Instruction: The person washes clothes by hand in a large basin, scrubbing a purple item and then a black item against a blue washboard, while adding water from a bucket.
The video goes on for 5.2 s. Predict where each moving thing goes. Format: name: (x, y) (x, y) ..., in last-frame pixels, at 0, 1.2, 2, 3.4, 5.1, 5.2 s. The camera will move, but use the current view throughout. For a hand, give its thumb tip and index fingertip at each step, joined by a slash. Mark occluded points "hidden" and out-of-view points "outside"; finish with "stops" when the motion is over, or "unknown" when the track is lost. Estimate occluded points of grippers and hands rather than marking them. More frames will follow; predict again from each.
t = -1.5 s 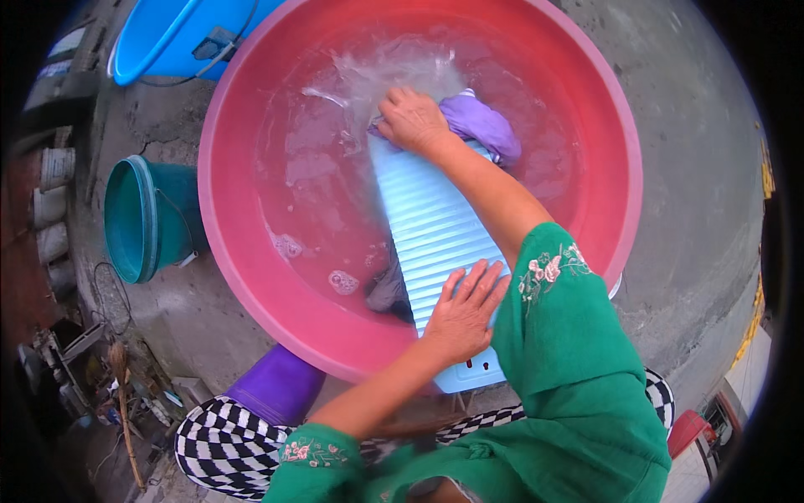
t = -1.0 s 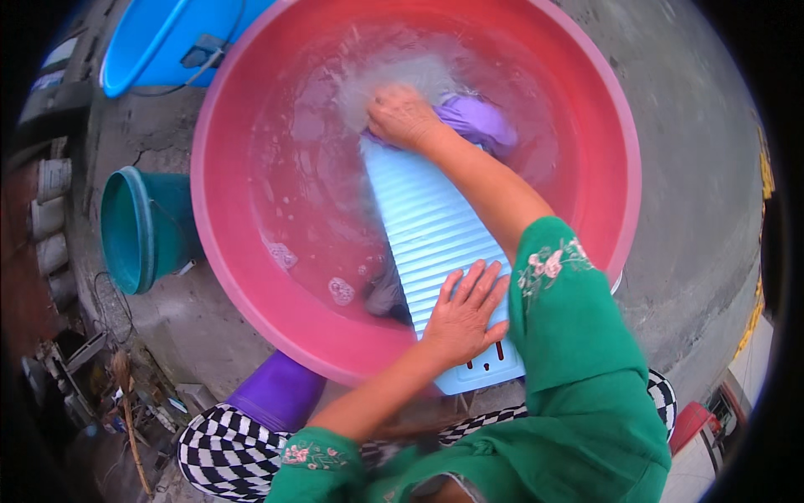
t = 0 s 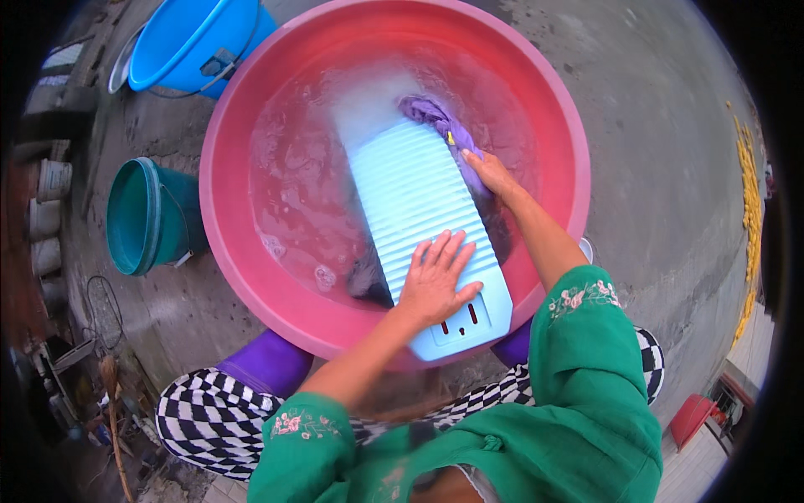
purple shirt with white sleeves: (450, 136) (408, 180) (323, 184) (332, 177) (358, 200) (359, 201)
left hand: (476, 286)/(469, 245) (317, 166)/(318, 161) (198, 205)/(173, 164) (340, 182)/(336, 164) (374, 220)/(374, 223) (358, 213)/(363, 215)
right hand: (463, 151)/(462, 158) (464, 166)/(461, 152) (441, 139)/(424, 131) (432, 157)/(436, 141) (399, 266)/(390, 249) (398, 267)/(389, 250)

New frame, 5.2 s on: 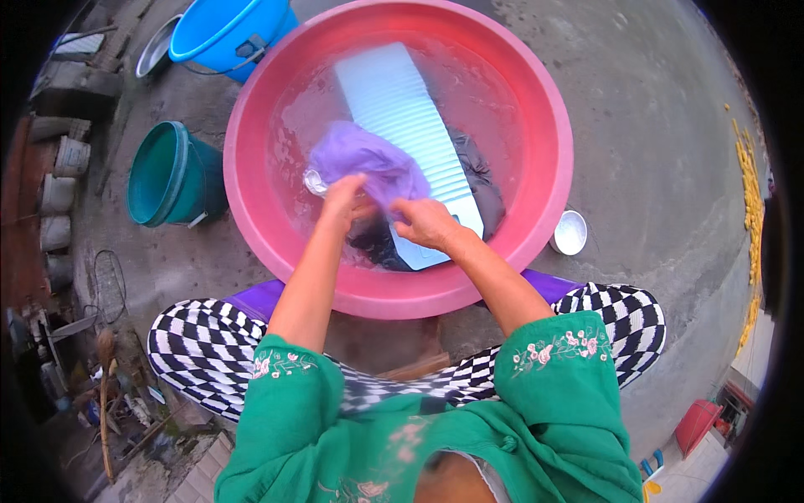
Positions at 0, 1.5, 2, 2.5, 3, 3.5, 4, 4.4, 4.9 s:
purple shirt with white sleeves: (367, 163) (407, 182) (414, 182) (435, 228) (366, 204) (379, 126) (440, 143) (420, 127) (402, 120)
left hand: (365, 175)/(369, 179) (366, 204)/(349, 168) (409, 217)/(355, 156) (404, 216)/(428, 211) (318, 161)/(336, 156) (259, 179)/(263, 171) (416, 152)/(429, 147) (335, 121)/(346, 120) (298, 106)/(297, 91)
right hand: (399, 224)/(392, 210) (381, 190)/(374, 179) (377, 195)/(370, 184) (399, 203)/(395, 190) (373, 215)/(377, 202) (475, 37)/(449, 33) (449, 73)/(417, 46) (468, 86)/(453, 39) (452, 61)/(436, 21)

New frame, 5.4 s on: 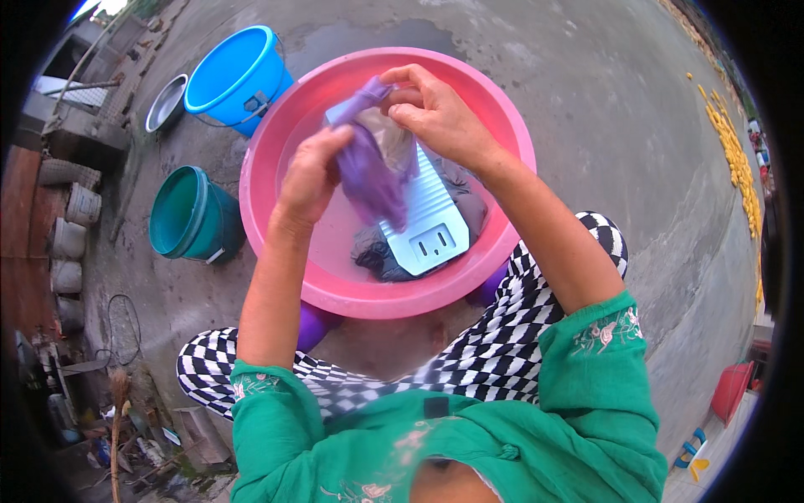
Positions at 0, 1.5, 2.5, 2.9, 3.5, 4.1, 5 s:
purple shirt with white sleeves: (373, 157) (341, 136) (304, 148) (260, 212) (307, 225) (340, 260) (305, 189)
left hand: (346, 130)/(366, 126) (196, 176)/(205, 164) (156, 127)/(165, 114) (242, 165)/(256, 166) (288, 181)/(305, 184) (362, 215)/(378, 226) (240, 158)/(255, 159)
right hand: (394, 111)/(385, 86) (444, 45)/(424, 40) (493, 78)/(491, 76) (361, 152)/(346, 124) (350, 219)/(342, 226) (314, 250)/(313, 261) (403, 112)/(407, 106)

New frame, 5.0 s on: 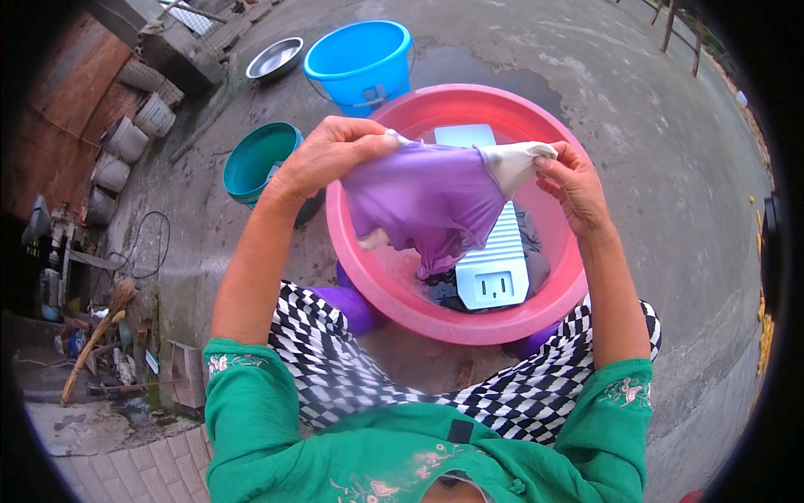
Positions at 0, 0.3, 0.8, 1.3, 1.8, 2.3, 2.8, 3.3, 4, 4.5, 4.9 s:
purple shirt with white sleeves: (433, 195) (433, 170) (433, 156) (400, 89) (406, 182) (396, 201) (402, 210) (438, 210) (442, 220) (443, 225) (456, 255)
light blue washboard: (492, 233) (492, 233) (492, 233) (492, 233) (480, 229) (481, 226) (478, 216) (445, 273) (443, 285) (472, 288) (469, 301)
left hand: (394, 141)/(400, 148) (364, 118)/(374, 123) (359, 90)/(369, 94) (335, 16)/(342, 11) (422, 211)/(401, 187) (405, 252)/(400, 235) (390, 216)/(390, 214) (446, 196)/(444, 199) (409, 216)/(390, 217) (449, 243)/(443, 250) (446, 256)/(437, 256)
right hand: (534, 164)/(537, 160) (543, 159)/(545, 143) (567, 126)/(563, 113) (557, 93)/(556, 84) (501, 248)/(510, 249) (500, 236)/(509, 247) (492, 218)/(494, 224) (476, 280)/(473, 281) (480, 287)/(479, 295) (454, 228)/(452, 211) (478, 253)/(477, 239)

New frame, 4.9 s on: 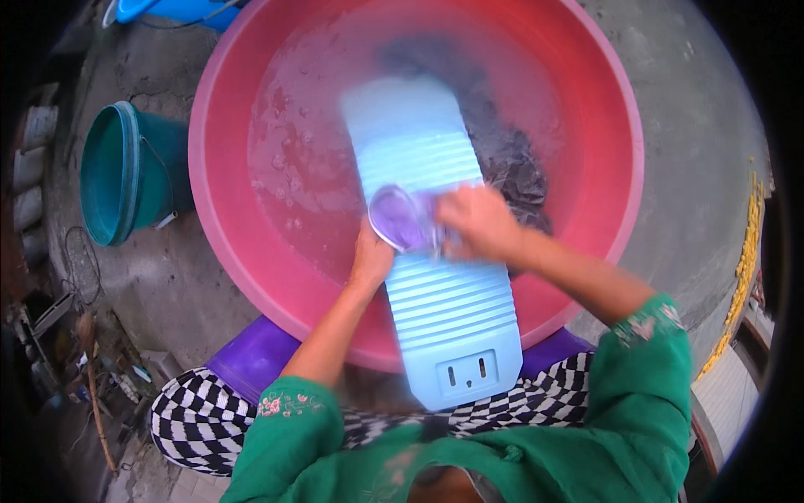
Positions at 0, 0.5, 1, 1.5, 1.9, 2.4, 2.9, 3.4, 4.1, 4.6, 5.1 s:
purple shirt with white sleeves: (415, 219) (408, 167) (429, 214) (423, 199) (447, 175) (427, 180) (422, 117) (524, 94) (502, 118) (585, 152) (414, 185)
light blue washboard: (437, 258) (449, 256) (444, 263) (445, 263) (452, 257) (448, 261) (439, 253) (438, 241) (434, 238) (451, 248) (451, 248)
left hand: (400, 220)/(388, 210) (414, 230)/(398, 223) (412, 228)/(399, 223) (413, 228)/(404, 224) (416, 227)/(404, 221) (410, 229)/(399, 221) (416, 224)/(377, 206) (407, 214)/(372, 192) (400, 212)/(369, 191) (403, 158)/(413, 165) (375, 183)/(403, 180)
right hand: (450, 225)/(448, 204) (418, 180)/(422, 155) (450, 217)/(445, 184) (430, 209)/(424, 197) (443, 214)/(434, 193) (412, 209)/(411, 185) (432, 78)/(440, 76) (505, 156)/(506, 153) (488, 165)/(492, 162) (596, 280)/(582, 276) (530, 122)/(519, 124)

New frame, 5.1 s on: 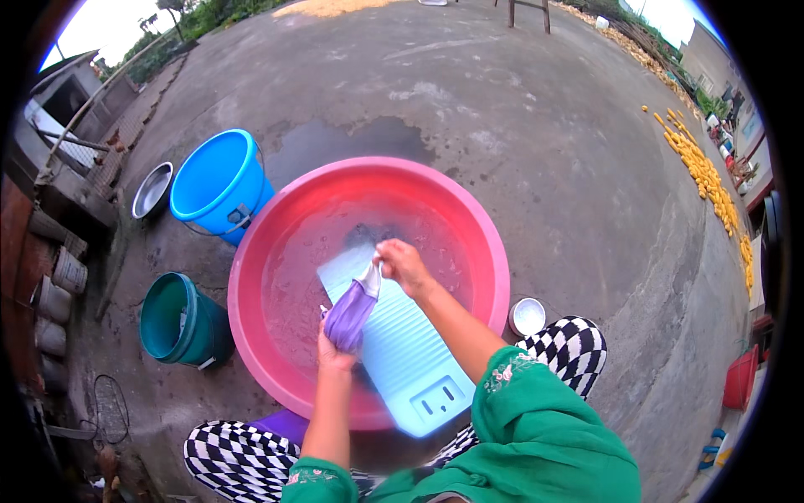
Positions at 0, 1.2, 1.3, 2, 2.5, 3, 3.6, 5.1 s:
purple shirt with white sleeves: (352, 309) (360, 308) (351, 305) (364, 319) (348, 312) (189, 177) hidden hidden
bundle of black and grey clothes: hidden (177, 324) (177, 324) (177, 324) (177, 324) (177, 324) (177, 324) (272, 340)
left hand: (329, 311)/(343, 307) (382, 328)/(339, 307) (363, 310)/(358, 300) (350, 304)/(365, 310) (332, 297)/(343, 309) (153, 200)/(153, 207) (163, 357)/(164, 361) (235, 284)/(238, 267)
right hand: (379, 246)/(378, 250) (350, 296)/(349, 281) (362, 258)/(349, 260) (349, 271)/(349, 282) (370, 284)/(372, 289) (367, 327)/(372, 309) (376, 334)/(378, 314) (237, 344)/(222, 320)

